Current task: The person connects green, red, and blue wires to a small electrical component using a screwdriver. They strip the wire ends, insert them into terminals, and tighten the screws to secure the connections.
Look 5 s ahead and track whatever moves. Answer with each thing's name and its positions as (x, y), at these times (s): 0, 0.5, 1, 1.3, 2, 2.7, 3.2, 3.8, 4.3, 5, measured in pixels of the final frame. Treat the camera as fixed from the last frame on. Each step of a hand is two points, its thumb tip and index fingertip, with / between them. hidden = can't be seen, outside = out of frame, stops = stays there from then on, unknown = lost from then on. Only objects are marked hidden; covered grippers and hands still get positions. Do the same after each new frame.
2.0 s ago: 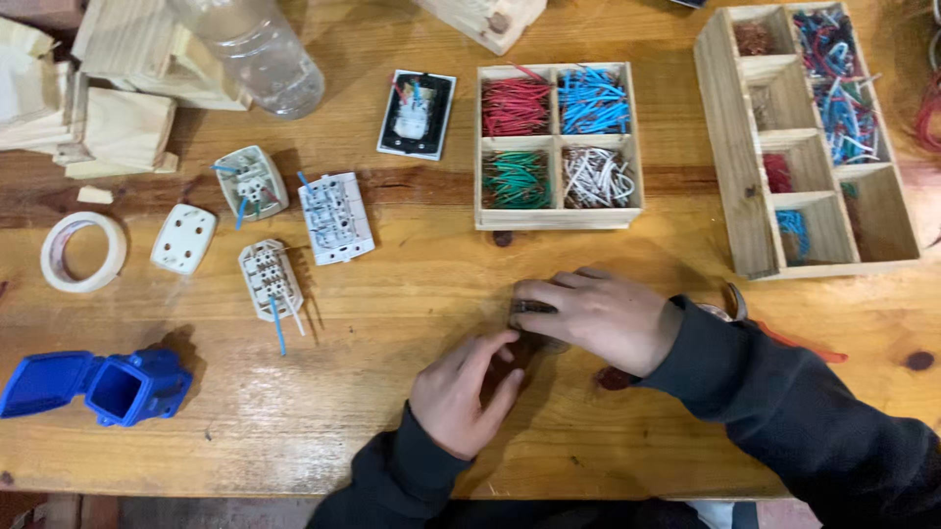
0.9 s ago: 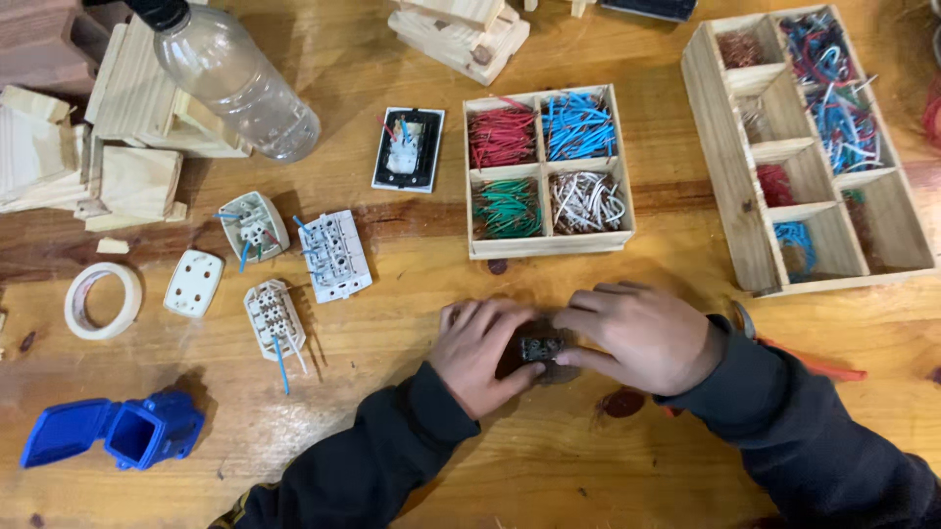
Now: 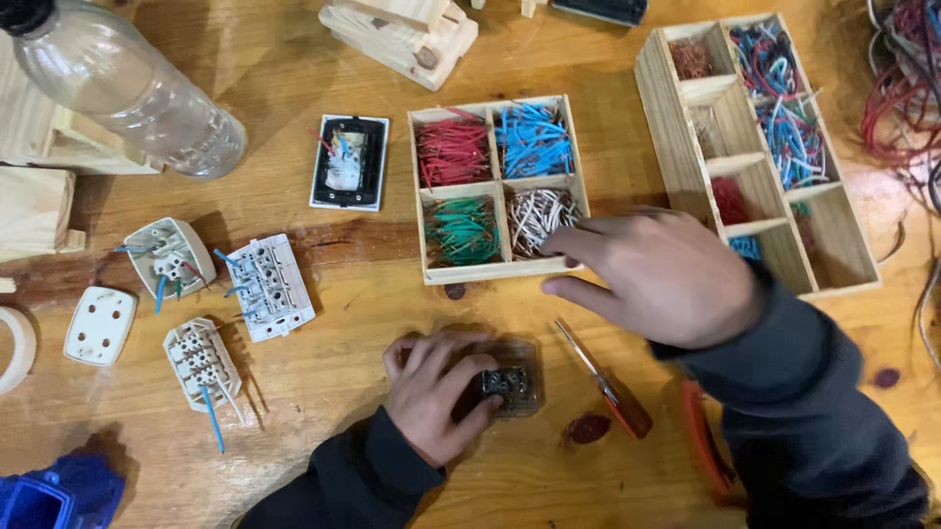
small dark translucent electrical socket: (507, 379) (499, 381) (490, 386) (485, 393) (485, 393) (485, 393) (485, 393) (485, 393) (493, 383) (482, 369)
short green wire: hidden hidden (475, 285) (455, 366) (449, 358) (445, 367) (446, 363) (481, 352) (495, 381) (501, 376)
left hand: (499, 396)/(496, 365) (490, 399)/(482, 365) (473, 392)/(466, 373) (459, 387)/(458, 379) (435, 359)/(429, 361) (433, 372)/(430, 372) (431, 370)/(429, 366) (415, 349)/(416, 354) (488, 407)/(476, 355) (485, 394)/(471, 356)
right hand: (547, 286)/(558, 255) (443, 215)/(457, 213) (477, 290)/(469, 302) (453, 374)/(451, 377) (447, 346)/(483, 369) (452, 363)/(501, 366) (453, 369)/(479, 359) (481, 367)/(486, 353) (503, 389)/(503, 376) (502, 378)/(499, 375)

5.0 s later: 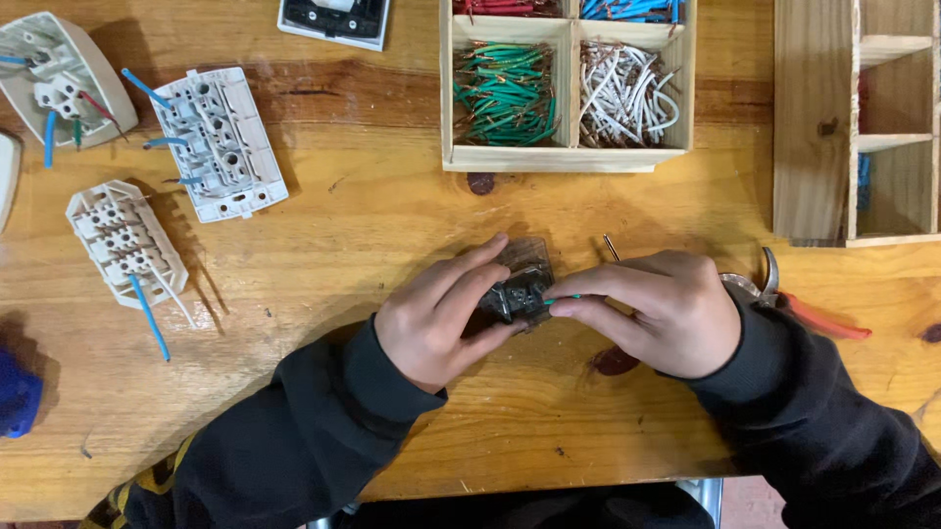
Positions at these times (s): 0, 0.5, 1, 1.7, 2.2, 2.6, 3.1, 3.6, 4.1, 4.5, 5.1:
short green wire: (556, 300) (551, 298) (540, 298) (536, 299) (533, 301) (538, 299) (528, 305) (518, 287) (508, 270) (507, 250) (504, 256)
orange-handled screwdriver: (612, 250) (612, 250) (612, 250) (612, 250) (612, 250) (612, 250) (612, 250) (612, 250) (612, 250) (623, 302) (573, 340)
orange-handled pruning shears: (784, 304) (784, 304) (784, 304) (784, 304) (784, 304) (784, 304) (784, 304) (782, 320) (844, 302) stops
left hand: (519, 316)/(512, 270) (517, 315)/(512, 272) (512, 304)/(507, 263) (517, 311)/(507, 263) (514, 311)/(504, 260) (515, 312)/(505, 259) (526, 330)/(488, 276) (531, 325)/(498, 267) (528, 307)/(501, 255) (530, 308)/(496, 263) (522, 296)/(500, 263)
right hand: (557, 302)/(554, 298) (556, 296)/(555, 293) (546, 303)/(544, 299) (543, 297)/(537, 293) (537, 306)/(530, 289) (540, 301)/(531, 299) (532, 315)/(518, 293) (747, 427)/(825, 325) (706, 362)/(763, 318) (653, 353)/(659, 318) (590, 357)/(615, 343)

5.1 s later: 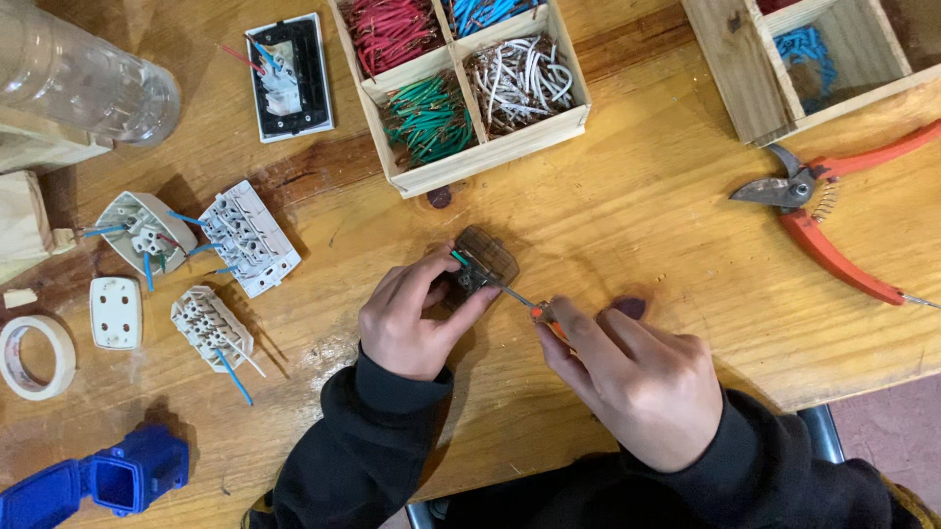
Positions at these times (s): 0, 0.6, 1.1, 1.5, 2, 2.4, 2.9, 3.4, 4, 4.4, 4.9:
short green wire: (459, 259) (469, 264) (447, 258) (451, 262) (448, 259) (447, 258) (446, 266) stops
orange-handled screwdriver: (540, 313) (550, 301) (539, 292) (549, 286) (546, 268) (542, 292) (535, 289) (525, 281) (530, 287) (532, 290) (514, 272)
left hand: (488, 287)/(455, 266) (490, 296)/(463, 261) (477, 292)/(448, 263) (480, 296)/(451, 258) (475, 293)/(445, 260) (474, 292)/(443, 249) (475, 291)/(440, 248) (473, 295)/(442, 255) (471, 293)/(443, 261) (469, 290)/(436, 248) (472, 298)/(439, 259)
right hand: (545, 323)/(556, 304) (595, 341)/(560, 309) (551, 339)/(537, 310) (563, 311)/(616, 334) (577, 319)/(582, 278) (548, 366)/(597, 285) (585, 292)/(595, 318) (586, 321)/(538, 289) (538, 318)/(541, 279) (520, 327)/(538, 265) (546, 312)/(511, 284)

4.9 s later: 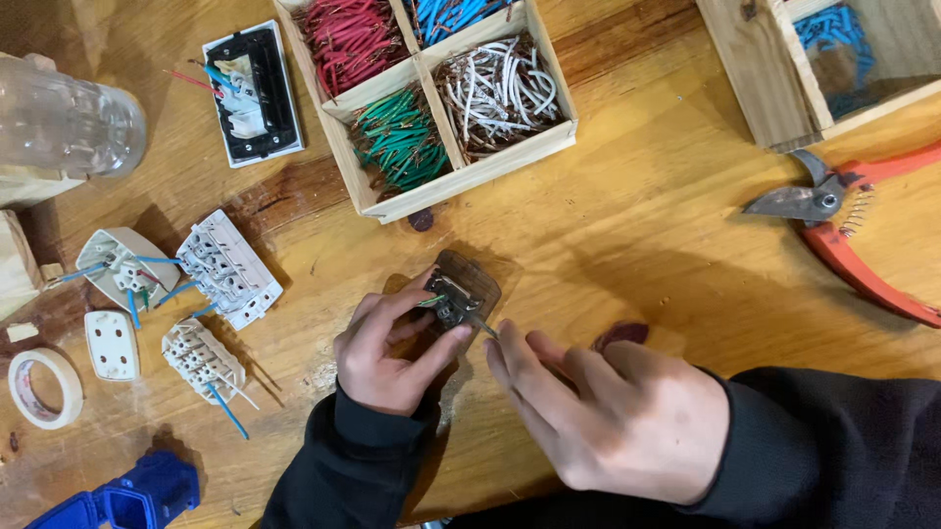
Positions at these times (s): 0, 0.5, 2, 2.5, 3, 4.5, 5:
orange-handled screwdriver: (496, 335) (487, 322) (508, 311) (506, 312) (492, 309) (485, 324) (505, 337)
right hand: (535, 373)/(496, 338) (524, 377)/(495, 333) (517, 300)/(495, 324) (544, 361)/(484, 325) (506, 307)/(486, 299) (516, 356)/(486, 318) (505, 372)/(481, 335)

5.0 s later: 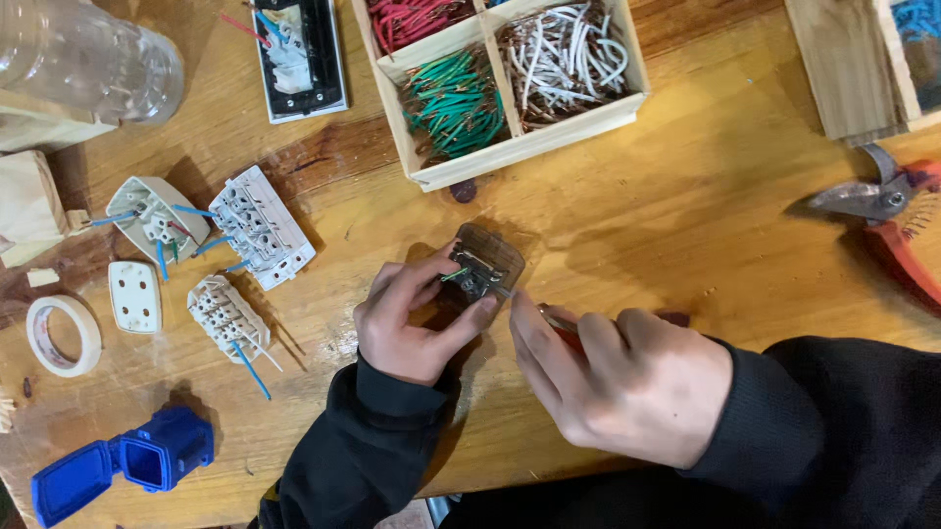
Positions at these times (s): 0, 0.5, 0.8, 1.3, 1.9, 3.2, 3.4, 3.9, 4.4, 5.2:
small dark translucent electrical socket: (482, 266) (479, 263) (490, 268) (482, 287) (476, 289) (581, 298) (585, 294) (560, 291) (551, 303) (562, 290)
short green wire: (453, 275) (449, 274) (469, 285) (485, 306) (487, 299) hidden hidden (573, 302) (565, 313) (576, 302)
orange-handled screwdriver: (548, 314) (507, 286) (543, 311) (565, 307) (534, 293) (757, 221) stops
left hand: (488, 304)/(453, 264) (486, 303)/(448, 265) (496, 306)/(454, 266) (505, 305)/(448, 268) (496, 311)/(452, 266) (575, 340)/(587, 304) (580, 332)/(589, 306) (560, 359)/(551, 294) (522, 350)/(535, 306) (522, 329)/(540, 294)
right hand: (548, 350)/(523, 311) (534, 313)/(511, 296) (551, 322)/(570, 354) (507, 330)/(507, 294) (490, 302)/(485, 292) (618, 143)/(664, 97) outside outside outside outside

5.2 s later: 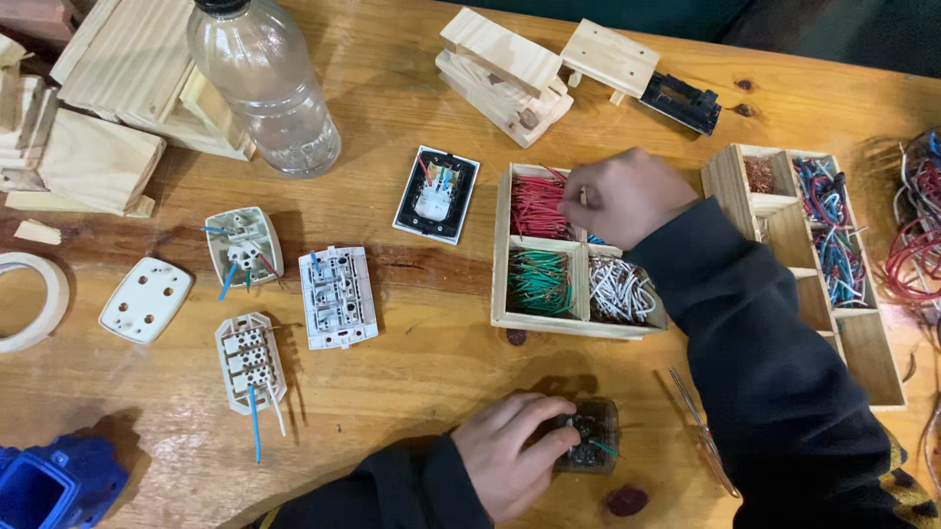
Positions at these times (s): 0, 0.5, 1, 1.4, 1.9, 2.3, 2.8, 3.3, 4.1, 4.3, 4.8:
left hand: (549, 457)/(572, 432) (548, 462)/(575, 437) (545, 466)/(573, 437) (545, 467)/(572, 437) (551, 454)/(574, 432) (549, 457)/(572, 435) (546, 426)/(546, 399) (617, 423)/(610, 408) (629, 407)/(623, 392) (627, 410)/(618, 399) (608, 420)/(608, 411)
right hand: (563, 205)/(571, 205) (573, 210)/(575, 207) (554, 194)/(541, 180) (542, 197)/(545, 196) (561, 212)/(563, 195) (568, 207)/(573, 203) (618, 224)/(618, 220) (701, 428)/(671, 408) (681, 420)/(740, 377) (671, 404)/(731, 362) (672, 426)/(707, 370)

